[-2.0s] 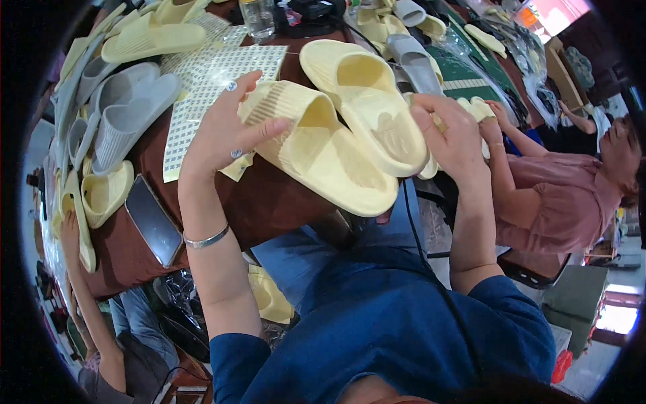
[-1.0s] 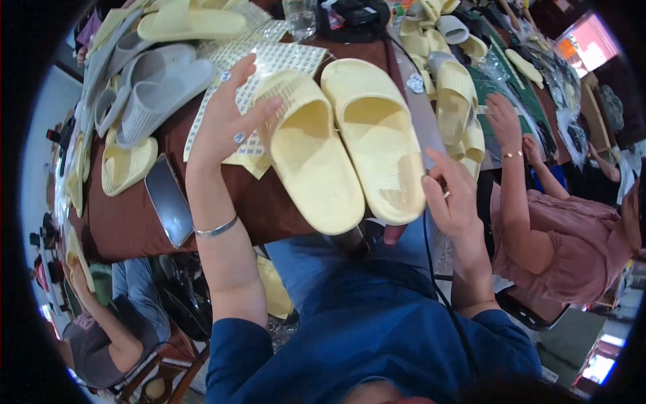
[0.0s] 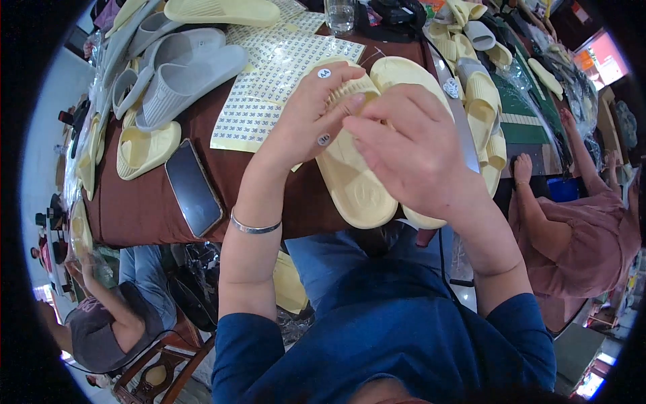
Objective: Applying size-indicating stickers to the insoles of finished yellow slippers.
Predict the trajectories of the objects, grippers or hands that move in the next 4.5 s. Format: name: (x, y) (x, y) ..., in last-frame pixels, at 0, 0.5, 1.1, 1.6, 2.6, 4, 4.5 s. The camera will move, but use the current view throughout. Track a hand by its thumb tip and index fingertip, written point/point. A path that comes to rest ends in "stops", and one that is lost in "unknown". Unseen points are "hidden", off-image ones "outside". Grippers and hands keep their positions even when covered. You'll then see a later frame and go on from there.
sheet of size 39 stickers: hidden hidden hidden hidden (280, 78) (306, 30) (297, 55)
left hand: (356, 106)/(359, 73) (366, 118)/(385, 79) (231, 68)/(224, 58) (227, 104)/(212, 101) (248, 110)/(225, 87) (238, 32)/(232, 27) (237, 56)/(234, 49)
right hand: (371, 146)/(361, 127) (391, 112)/(384, 92) (392, 117)/(386, 94) (390, 120)/(385, 96) (303, 138)/(300, 135) (332, 94)/(354, 23) (345, 103)/(321, 59)

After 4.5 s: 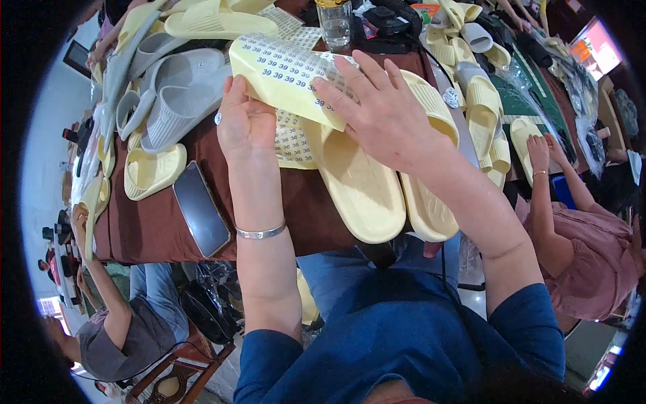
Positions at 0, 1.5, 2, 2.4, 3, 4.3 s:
sheet of size 39 stickers: (295, 76) (295, 39) (316, 43) (306, 48) (327, 48) (354, 41)
left hand: (236, 79)/(233, 72) (344, 97)/(339, 70) (355, 100)/(351, 77) (360, 106)/(357, 83) (356, 106)/(351, 69) (340, 92)/(342, 67)
right hand: (346, 122)/(319, 80) (361, 106)/(365, 97) (376, 108)/(379, 104) (381, 112)/(382, 105) (381, 110)/(381, 99) (379, 122)/(372, 108)

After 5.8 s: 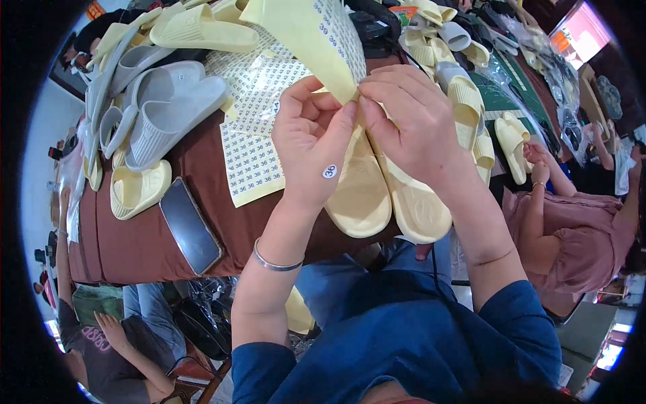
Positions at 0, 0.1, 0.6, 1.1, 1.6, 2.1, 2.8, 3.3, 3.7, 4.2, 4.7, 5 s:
sheet of size 39 stickers: (315, 40) (307, 47) (327, 83) (324, 91) (330, 92) (331, 90) (326, 90) (340, 95) (351, 100) (335, 93) (338, 93) (315, 86)
round size 39 sticker: hidden hidden hidden hidden hidden (429, 203) (429, 203) (429, 203) (429, 203) (429, 203) (433, 202) (172, 109)
left hand: (349, 108)/(324, 76) (352, 107)/(331, 79) (349, 99)/(335, 75) (340, 101)/(329, 77) (344, 102)/(332, 78) (348, 103)/(335, 81) (351, 103)/(338, 80) (343, 103)/(333, 80) (341, 101)/(332, 82) (339, 101)/(328, 84) (354, 104)/(342, 83) (323, 92)/(313, 74)
right hand: (365, 104)/(368, 92) (368, 109)/(370, 97) (444, 196)/(439, 184) (443, 215)/(437, 203) (444, 216)/(437, 206) (448, 209)/(447, 202) (444, 212)/(441, 203) (447, 214)/(441, 199) (448, 213)/(439, 200) (452, 210)/(445, 200) (447, 216)/(446, 208) (450, 197)/(449, 185)

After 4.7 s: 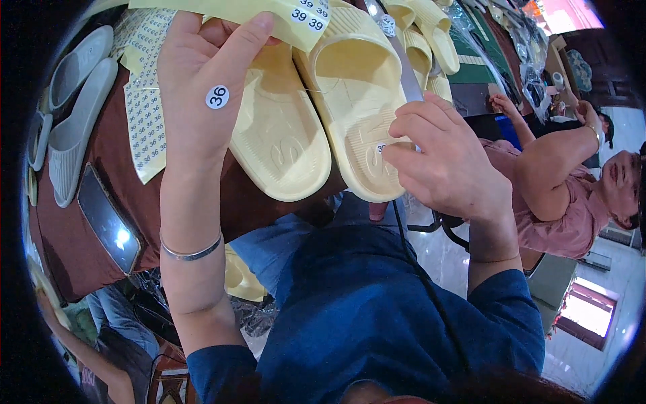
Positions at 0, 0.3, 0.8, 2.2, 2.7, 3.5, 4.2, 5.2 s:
yellow slipper (left foot): (277, 119) (277, 119) (250, 96) hidden hidden hidden hidden hidden
yellow slipper (right foot): (353, 99) (353, 99) (346, 64) hidden hidden hidden hidden hidden
sheet of size 39 stickers: (242, 10) (213, 9) (127, 16) (177, 14) outside outside outside outside
round size 39 sticker: (382, 148) (75, 91) stops
left hand: (263, 20)/outside (221, 14)/outside (161, 12)/(148, 10) (209, 5)/outside (233, 18)/(232, 2) (243, 24)/(241, 7) (260, 36)/(253, 23) (268, 37)/(263, 25)
right hand: (402, 167)/(401, 157) (406, 143)/(405, 127) (284, 117)/(272, 59) unknown

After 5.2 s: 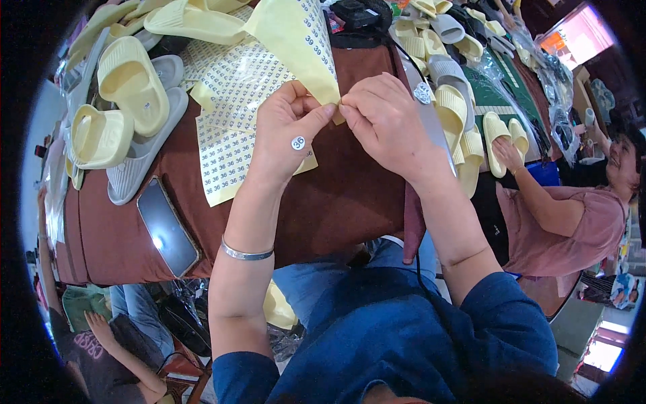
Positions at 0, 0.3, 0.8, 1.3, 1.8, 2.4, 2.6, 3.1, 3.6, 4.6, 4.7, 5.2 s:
sheet of size 39 stickers: (298, 42) (300, 45) (326, 60) (320, 60) (314, 54) (319, 72) (295, 65) (293, 42) (302, 39) (321, 61) (322, 68) (316, 67)
round size 39 sticker: hidden hidden hidden (300, 116) (294, 121) (305, 122) (306, 127) (313, 128) (324, 134) (314, 127) stops
round size 39 sticker: hidden hidden hidden (345, 103) (339, 99) (342, 97) (341, 99) hidden hidden hidden hidden (319, 118)
left hand: (333, 106)/(328, 93) (329, 106)/(321, 90) (331, 106)/(324, 83) (323, 97)/(318, 76) (325, 98)/(321, 81) (328, 95)/(324, 89) (330, 97)/(325, 82) (334, 99)/(328, 81) (336, 107)/(330, 89) (336, 108)/(330, 91) (338, 112)/(333, 92) (336, 112)/(329, 85)
right hand: (343, 111)/(348, 110) (345, 111)/(348, 108) (330, 128)/(327, 118) (353, 113)/(345, 98) (359, 100)/(353, 90) (350, 111)/(350, 102) (348, 110)/(349, 102) (347, 113)/(351, 105) (351, 115)/(353, 107) (356, 111)/(355, 103) (349, 116)/(347, 108) (335, 130)/(332, 121)

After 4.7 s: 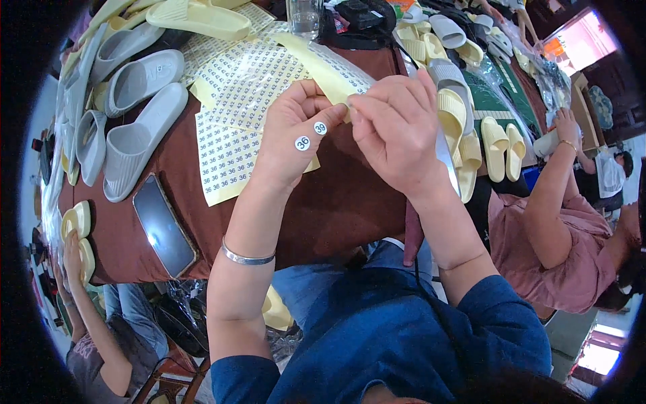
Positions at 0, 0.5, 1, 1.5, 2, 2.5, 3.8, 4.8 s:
sheet of size 39 stickers: (328, 67) (322, 66) (329, 64) (323, 53) (323, 40) (327, 44) (332, 42) (334, 57)
round size 39 sticker: (320, 128) (318, 129) (295, 119) (308, 122) (311, 124) (316, 126) (320, 115) (306, 109)
round size 39 sticker: hidden (323, 118) (301, 107) (314, 112) (316, 113) (321, 115) (323, 107) (314, 101)
round size 39 sticker: hidden hidden (349, 103) (351, 100) hidden hidden hidden (267, 151)
left hand: (342, 112)/(338, 92) (340, 112)/(334, 85) (321, 91)/(322, 80) (331, 98)/(328, 87) (335, 99)/(331, 91) (339, 100)/(336, 89) (337, 101)/(332, 88) (331, 90)/(334, 78)
right hand: (354, 116)/(353, 108) (339, 130)/(336, 121) (362, 109)/(364, 103) (354, 112)/(357, 106) (353, 111)/(358, 104) (358, 109)/(363, 103) (341, 133)/(327, 119) (357, 117)/(347, 75)

